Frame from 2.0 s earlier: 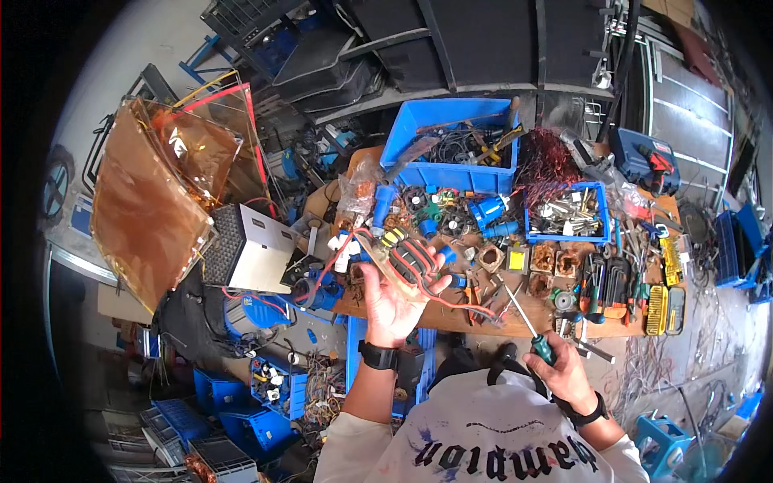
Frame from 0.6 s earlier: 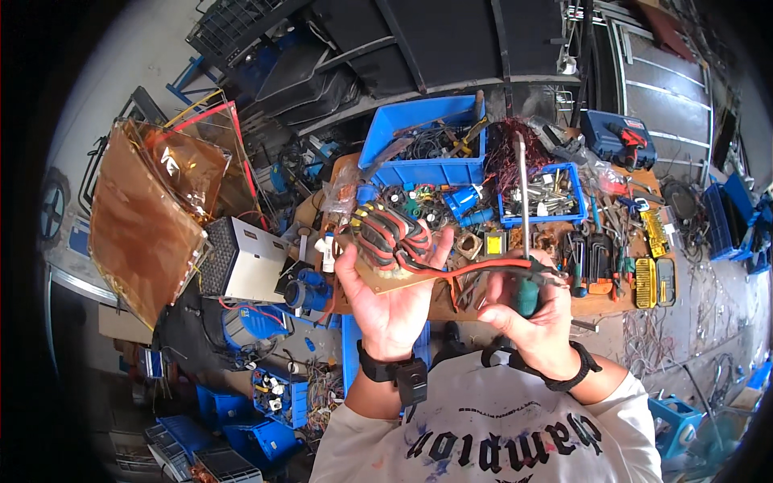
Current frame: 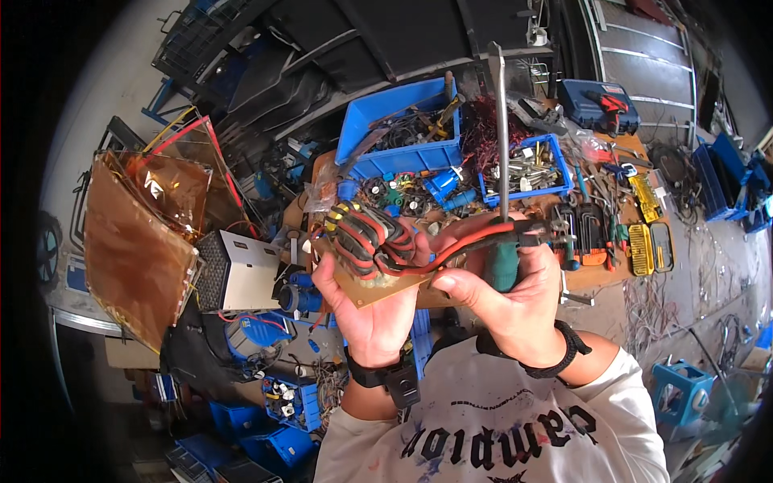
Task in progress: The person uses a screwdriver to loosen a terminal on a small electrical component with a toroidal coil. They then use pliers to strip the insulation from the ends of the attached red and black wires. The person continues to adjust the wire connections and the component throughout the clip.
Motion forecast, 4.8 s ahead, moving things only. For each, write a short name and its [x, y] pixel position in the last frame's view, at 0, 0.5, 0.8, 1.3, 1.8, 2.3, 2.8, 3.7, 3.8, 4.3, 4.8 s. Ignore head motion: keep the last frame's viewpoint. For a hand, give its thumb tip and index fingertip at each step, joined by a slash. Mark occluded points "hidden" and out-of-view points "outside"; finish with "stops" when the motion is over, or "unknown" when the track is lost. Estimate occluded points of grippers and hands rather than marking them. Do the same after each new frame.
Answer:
toroidal coil component with red and black wires: [370, 246] [375, 249] [370, 252] [362, 267] [354, 281] [369, 292] [398, 302] [354, 281] [357, 276] [383, 264] [401, 254]
green-handled screwdriver: [504, 223] [509, 232] [510, 238] [526, 246] [552, 245] [526, 252] [502, 269] [474, 268] [473, 269] [466, 276] [459, 259]
left hand: [312, 257]/[347, 212] [318, 258]/[356, 213] [322, 266]/[361, 214] [330, 273]/[362, 218] [382, 310]/[338, 216] [395, 327]/[365, 225] [410, 321]/[392, 238] [374, 311]/[346, 226] [355, 292]/[346, 222] [342, 259]/[375, 237] [361, 248]/[401, 232]
right hand: [439, 280]/[456, 235] [444, 287]/[461, 265] [443, 287]/[466, 269] [478, 305]/[498, 273] [525, 279]/[536, 266] [501, 296]/[513, 284] [479, 314]/[487, 297] [451, 309]/[459, 282] [451, 309]/[458, 280] [441, 319]/[456, 285] [436, 292]/[452, 273]

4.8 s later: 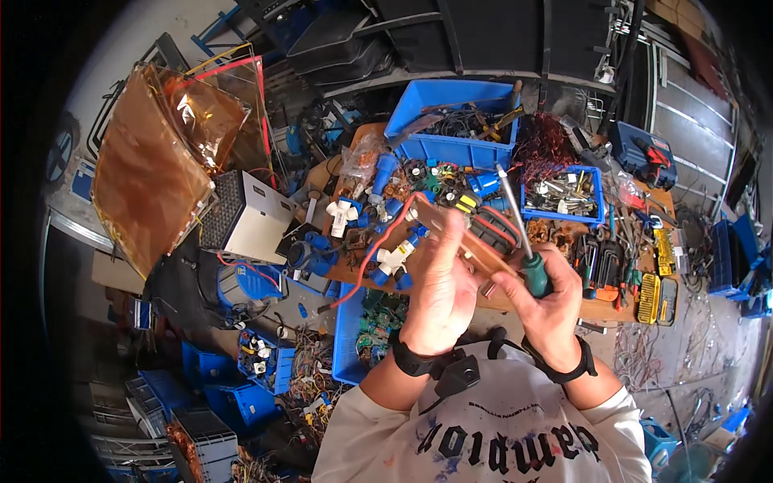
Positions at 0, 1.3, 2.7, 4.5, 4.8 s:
toroidal coil component with red and black wires: [475, 232] [484, 218] [456, 242] [463, 266] [461, 266]
green-handled screwdriver: [528, 251] [522, 249] [559, 282] [544, 297] [564, 290]
left hand: [441, 214]/[477, 211] [457, 203]/[486, 197] [415, 211]/[481, 209] [395, 246]/[487, 187] [404, 255]/[475, 192]
right hand: [497, 278]/[517, 263] [494, 273]/[513, 262] [533, 299]/[551, 288] [518, 318]/[527, 314] [544, 319]/[555, 300]

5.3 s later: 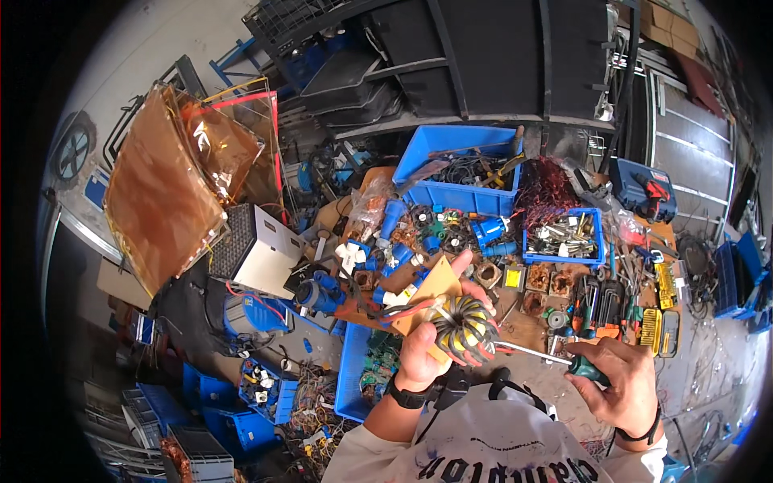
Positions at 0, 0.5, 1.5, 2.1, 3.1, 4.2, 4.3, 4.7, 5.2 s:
toroidal coil component with red and black wires: [454, 321] [476, 317] [464, 303] [463, 302] [455, 297] [466, 308] [463, 307] [455, 302] [472, 306]
green-handled screwdriver: [565, 361] [567, 335] [528, 324] [514, 327] [538, 320] [527, 313] [523, 317] [513, 321] [540, 313]
left hand: [427, 329]/[463, 255] [437, 278]/[471, 262] [424, 275]/[465, 264] [417, 279]/[456, 267] [413, 269]/[451, 257] [429, 278]/[464, 273] [422, 278]/[460, 275] [414, 276]/[452, 272] [439, 273]/[474, 268]
right hand: [574, 381]/[577, 349] [581, 357]/[584, 326] [528, 343]/[540, 325] [510, 344]/[521, 334] [546, 340]/[555, 326] [540, 330]/[548, 314] [531, 335]/[544, 321] [518, 340]/[534, 327] [556, 334]/[571, 321]

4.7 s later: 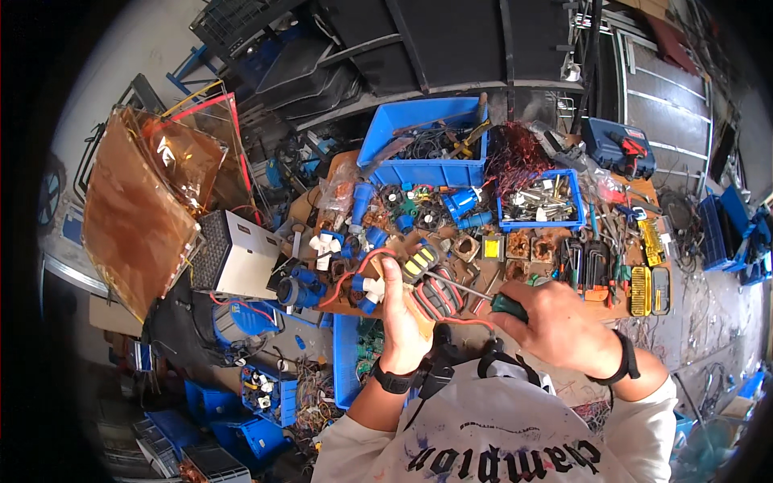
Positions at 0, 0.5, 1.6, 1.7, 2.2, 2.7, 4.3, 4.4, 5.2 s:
toroidal coil component with red and black wires: [428, 284] [445, 286] [432, 278] [434, 271] [440, 287] [432, 289] [389, 286] [387, 286] [331, 274]
green-handled screwdriver: [490, 298] [518, 288] [492, 302] [495, 290] [508, 288] [489, 298] [524, 311] [523, 313] [503, 318]
left hand: [380, 262]/[420, 251] [405, 256]/[444, 245] [382, 260]/[425, 250] [384, 252]/[426, 244] [388, 258]/[434, 245] [368, 275]/[423, 249] [383, 291]/[386, 253] [380, 293]/[383, 254] [311, 254]/[333, 252]
right hand: [498, 318]/[514, 303] [537, 310]/[554, 294] [494, 318]/[508, 311] [500, 312]/[513, 305] [516, 313]/[536, 298] [492, 317]/[501, 309] [519, 317]/[520, 320] [518, 320]/[518, 322] [493, 327]/[503, 325]

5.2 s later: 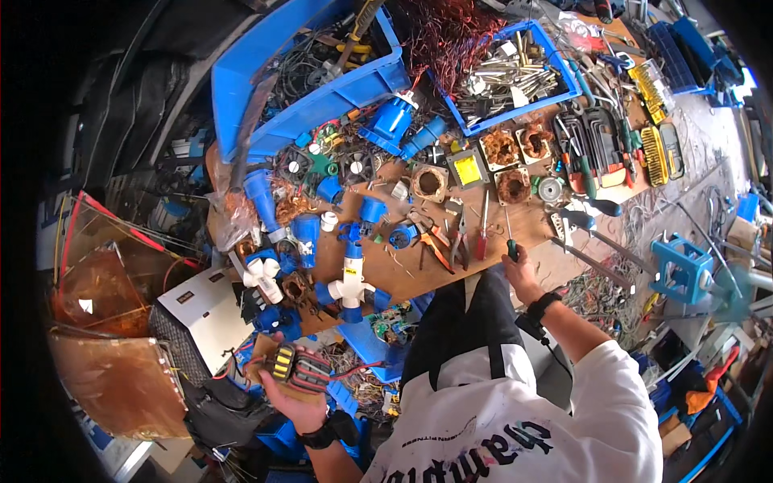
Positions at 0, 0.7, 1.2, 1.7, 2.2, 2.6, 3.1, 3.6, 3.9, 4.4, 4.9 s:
toroidal coil component with red and black wires: [296, 368] [292, 350] [289, 355] [289, 374] [300, 376] [299, 367] [306, 375] [308, 373] [311, 369] [310, 368] [306, 364]
left hand: [257, 371]/[275, 334] [256, 348]/[278, 321] [256, 354]/[277, 330] [257, 372]/[280, 347] [268, 372]/[288, 350] [268, 365]/[290, 343] [276, 371]/[295, 351] [282, 369]/[294, 351] [282, 365]/[299, 348] [285, 365]/[293, 348] [274, 360]/[292, 339]
right hand: [503, 256]/[512, 245] [494, 257]/[514, 235] [411, 302]/[404, 288] [283, 449]/[275, 428] [270, 449]/[263, 427] [354, 318]/[343, 307] [445, 283]/[450, 261] [429, 285]/[447, 252] [428, 276]/[447, 245] [428, 266]/[437, 254] [427, 281]/[432, 270]

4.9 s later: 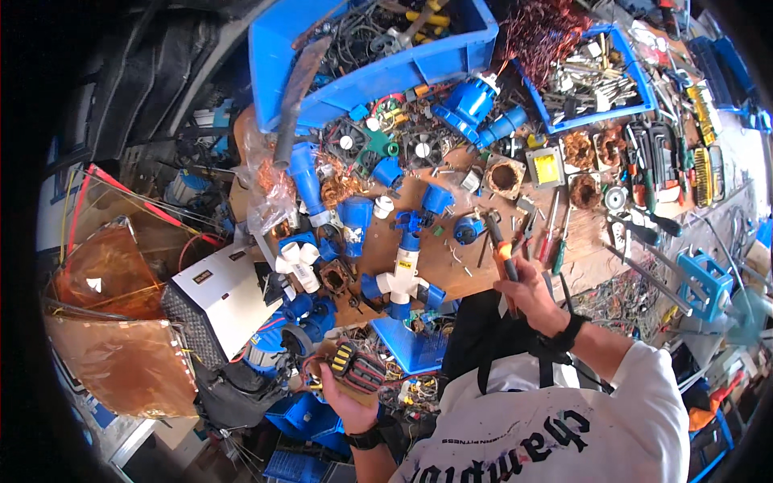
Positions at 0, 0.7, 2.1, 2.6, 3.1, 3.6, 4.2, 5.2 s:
toroidal coil component with red and black wires: [354, 369] [476, 341] [508, 381] [436, 283] [452, 246] [456, 248] [442, 277] [442, 277]
orange-handled pliers: [502, 251] [716, 368] hidden [707, 383] [669, 386] [650, 406] [586, 469] outside
left hand: [317, 365]/[338, 340] [428, 330]/[482, 300] [453, 401]/[483, 346] [418, 269]/[430, 264] [432, 228]/[428, 222] [437, 227]/[434, 224] [540, 409]/[548, 379] outside/[545, 442]
right hand: [495, 285]/[500, 273] [641, 350]/[646, 339] [719, 400]/[708, 391] [687, 351]/[674, 343] [658, 362]/[650, 361] [643, 372]/[637, 386] [585, 415]/[577, 414] outside

